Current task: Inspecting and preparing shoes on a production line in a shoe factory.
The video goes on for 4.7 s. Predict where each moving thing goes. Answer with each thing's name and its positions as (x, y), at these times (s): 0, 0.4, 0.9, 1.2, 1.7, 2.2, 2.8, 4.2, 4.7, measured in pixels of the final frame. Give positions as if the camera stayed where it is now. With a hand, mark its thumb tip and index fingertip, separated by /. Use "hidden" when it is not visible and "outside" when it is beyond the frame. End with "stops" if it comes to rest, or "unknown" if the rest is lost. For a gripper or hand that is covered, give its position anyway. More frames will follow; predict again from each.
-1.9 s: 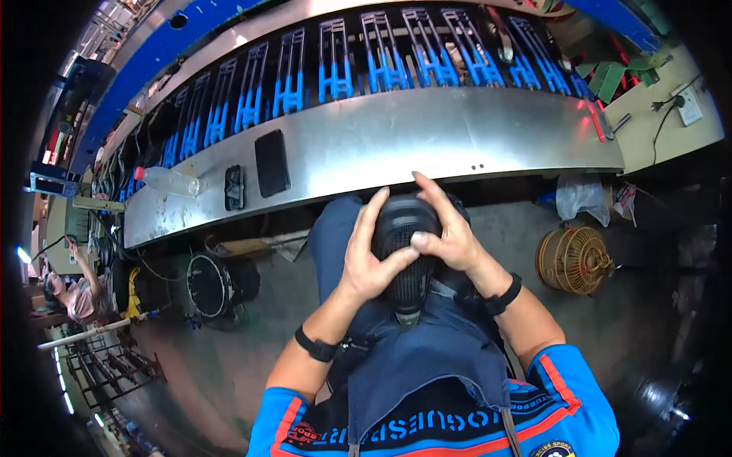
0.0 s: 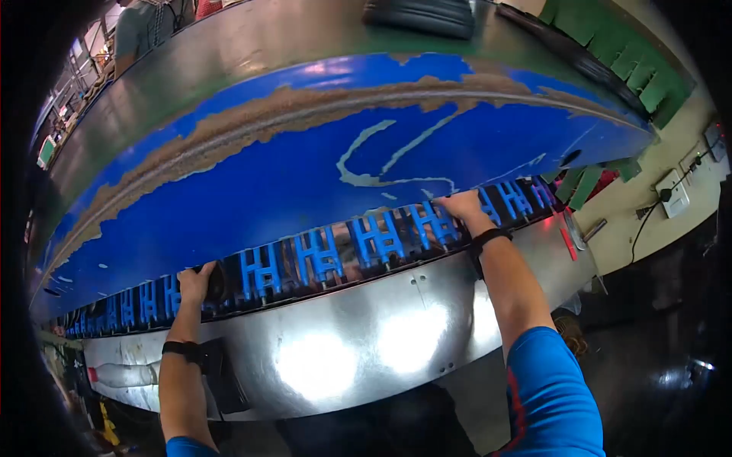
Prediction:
black loafer on green last: (214, 286) (181, 275) stops
black loafer on green last: hidden (464, 239) (479, 306) (466, 273) (469, 274) (504, 445) outside outside outside
black rubber sole: hidden (529, 36) (529, 36) (521, 22) (513, 119) (329, 456) (291, 419) outside outside
left hand: (208, 258)/(189, 253) outside/(549, 451) unknown
right hand: (439, 194)/(461, 168) (483, 267)/(491, 238) (469, 310)/(494, 285) (476, 314)/(498, 291) (480, 313)/(501, 287) (528, 438)/(549, 386) outside outside outside

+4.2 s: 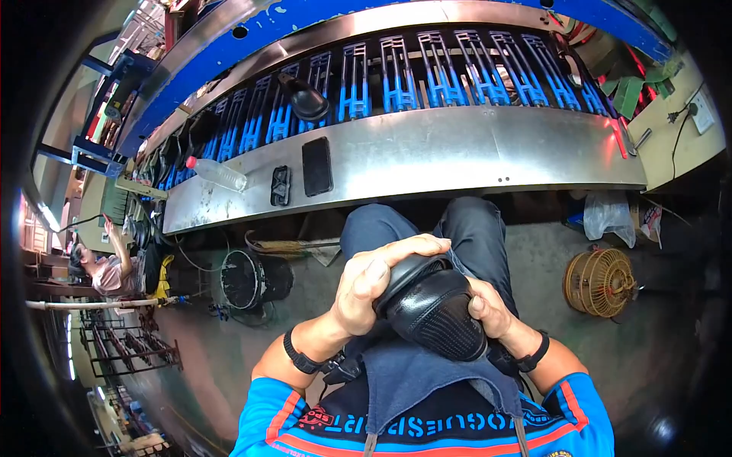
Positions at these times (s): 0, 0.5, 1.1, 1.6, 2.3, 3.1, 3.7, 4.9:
black loafer on green last: (437, 311) (440, 311) (446, 321) (457, 306) (474, 277) (359, 294) (375, 305) (368, 316)
black rubber sole: (406, 278) (408, 281) (414, 298) (416, 279) (398, 221) (389, 228) (431, 261) (440, 238)
left hand: (375, 266)/(434, 251) (383, 270)/(438, 253) (406, 307)/(442, 250) (446, 315)/(432, 257) (433, 283)/(426, 217) (333, 263)/(365, 229) (383, 262)/(348, 204) (364, 266)/(333, 214)
right hand: (476, 304)/(435, 285) (474, 297)/(436, 286) (478, 305)/(441, 296) (479, 291)/(445, 286) (492, 257)/(454, 255) (406, 278)/(415, 236) (404, 265)/(379, 219) (380, 247)/(362, 226)

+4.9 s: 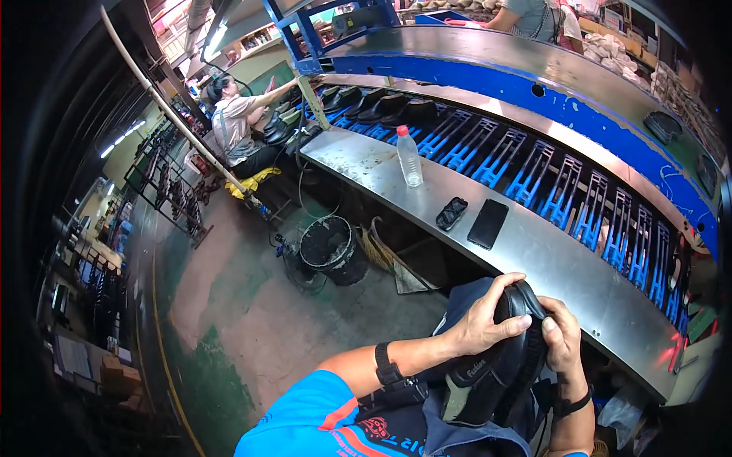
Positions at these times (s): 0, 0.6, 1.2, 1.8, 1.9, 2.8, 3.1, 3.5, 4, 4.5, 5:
black loafer on green last: (492, 360) (488, 357) (515, 364) (527, 347) (527, 347) (536, 339) (535, 359) (534, 367) (532, 342) (527, 352) (522, 348)
black rubber sole: (531, 343) (522, 347) (544, 355) (527, 376) (527, 369) (553, 326) (555, 326) (556, 353) (562, 312) (568, 311) (563, 304)
left hand: (527, 325)/(522, 276) (498, 316)/(512, 292) (539, 306)/(550, 309) (499, 415)/(503, 413) (497, 398)/(509, 397) (546, 318)/(550, 304) (551, 316)/(553, 310) (569, 330)/(584, 325) (553, 347)/(554, 284) (558, 332)/(561, 300) (555, 320)/(552, 297)
right hand: (546, 320)/(537, 298) (497, 416)/(515, 375) (552, 308)/(547, 304) (523, 417)/(527, 413) (528, 409)/(533, 404) (557, 332)/(575, 320) (564, 318)/(560, 308) (585, 355)/(563, 331) (557, 342)/(584, 303) (564, 330)/(577, 304) (560, 320)/(571, 302)

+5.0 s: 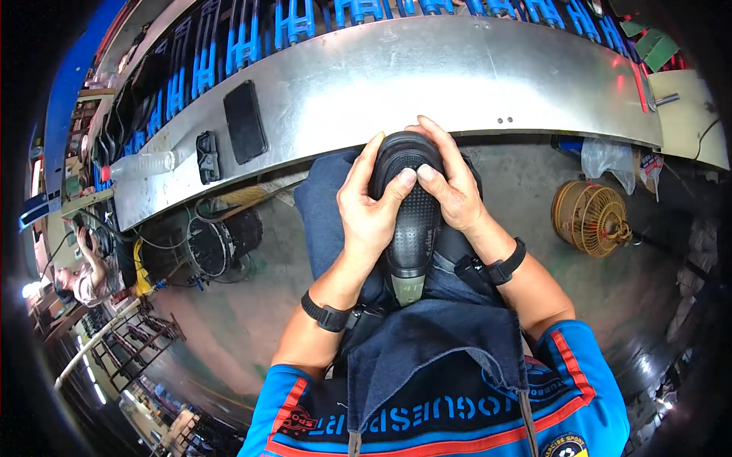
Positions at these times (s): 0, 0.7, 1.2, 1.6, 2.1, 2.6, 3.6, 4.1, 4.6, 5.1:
black loafer on green last: (408, 219) (378, 232) (465, 254) (479, 243) (435, 137) (345, 14) outside stops
black rubber sole: (406, 139) (354, 162) (391, 163) (422, 166) (461, 170) hidden hidden hidden hidden hidden
black loafer on green last: hidden outside outside outside outside outside (516, 65) (549, 275) (488, 282) (442, 311)
black rubber sole: hidden hidden hidden hidden hidden hidden hidden (351, 244) (314, 316) (301, 358)
left hand: (412, 174)/(383, 139) (391, 230)/(344, 188) (430, 283)/(411, 235) (457, 269)/(460, 210) (422, 148)/(415, 111) outside unknown
right hand: (418, 172)/(420, 122) (390, 212)/(397, 154) (561, 211)/(533, 194) (556, 198)/(525, 188) (546, 108)/(516, 101) outside (534, 118)/(563, 90) (594, 177)/(593, 145) (523, 239)/(484, 237) (502, 244)/(429, 242)

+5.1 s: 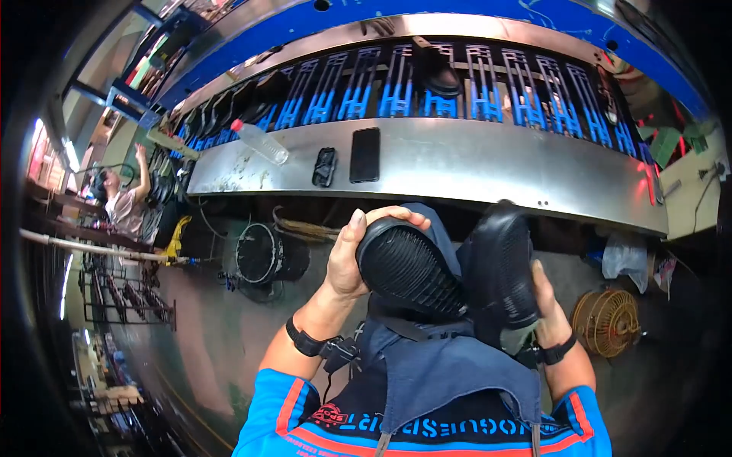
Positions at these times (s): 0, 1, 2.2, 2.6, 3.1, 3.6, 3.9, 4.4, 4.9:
black loafer on green last: (501, 274) (493, 321) (519, 326) (525, 325) (573, 314) (561, 322) (560, 319) (561, 321) (559, 313)
black rubber sole: (409, 270) (443, 294) (461, 300) (460, 292) (515, 268) (515, 266) (517, 263) (519, 275) (523, 268)
left hand: (347, 207)/(409, 214) (431, 277)/(469, 271) (471, 336)/(469, 274) (476, 329)/(451, 254) (514, 328)/(529, 240) (506, 304)/(523, 238) (505, 291)/(524, 242) (515, 317)/(531, 251) (503, 324)/(522, 257)
right hand: (536, 255)/(487, 259) (504, 318)/(463, 313) (508, 319)/(470, 315) (511, 316)/(473, 311) (544, 287)/(505, 274) (543, 289)/(504, 275) (544, 292)/(503, 278) (539, 289)/(506, 276) (545, 283)/(513, 270)

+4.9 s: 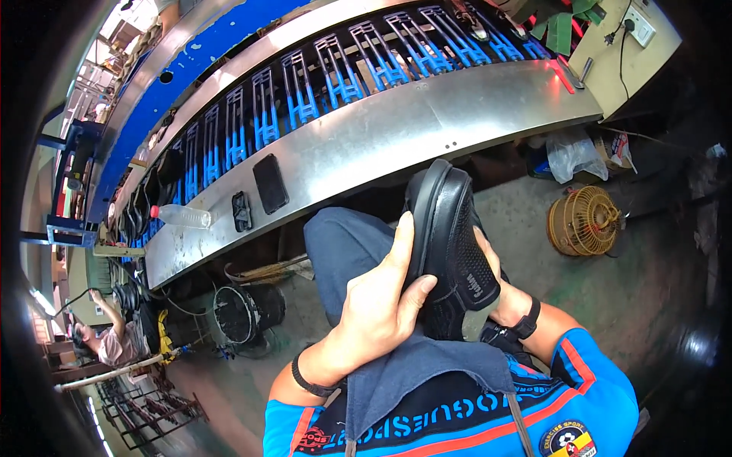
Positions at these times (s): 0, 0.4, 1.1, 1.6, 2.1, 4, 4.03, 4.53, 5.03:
black loafer on green last: (461, 257) (319, 261) (343, 304) (360, 298) (376, 220) (384, 236) (378, 238) (370, 234) (355, 252)
black rubber sole: (426, 223) (330, 207) (332, 242) (368, 262) (378, 275) (395, 231) (389, 233) (372, 230) (360, 228)
left hand: (430, 287)/(405, 216) (292, 253)/(323, 220) (323, 262)/(285, 219) (321, 244)/(327, 225) (340, 222)/(350, 227) (371, 222)/(368, 207) (373, 226)/(368, 210) (337, 213)/(320, 167) (311, 220)/(319, 217)
right hand: (470, 223)/(429, 226) (363, 305)/(360, 244) (351, 261)/(314, 225) (406, 305)/(374, 266) (375, 243)/(350, 186) (391, 182)/(375, 186) (393, 186)/(373, 192) (347, 152)/(352, 115) (397, 274)/(394, 243)

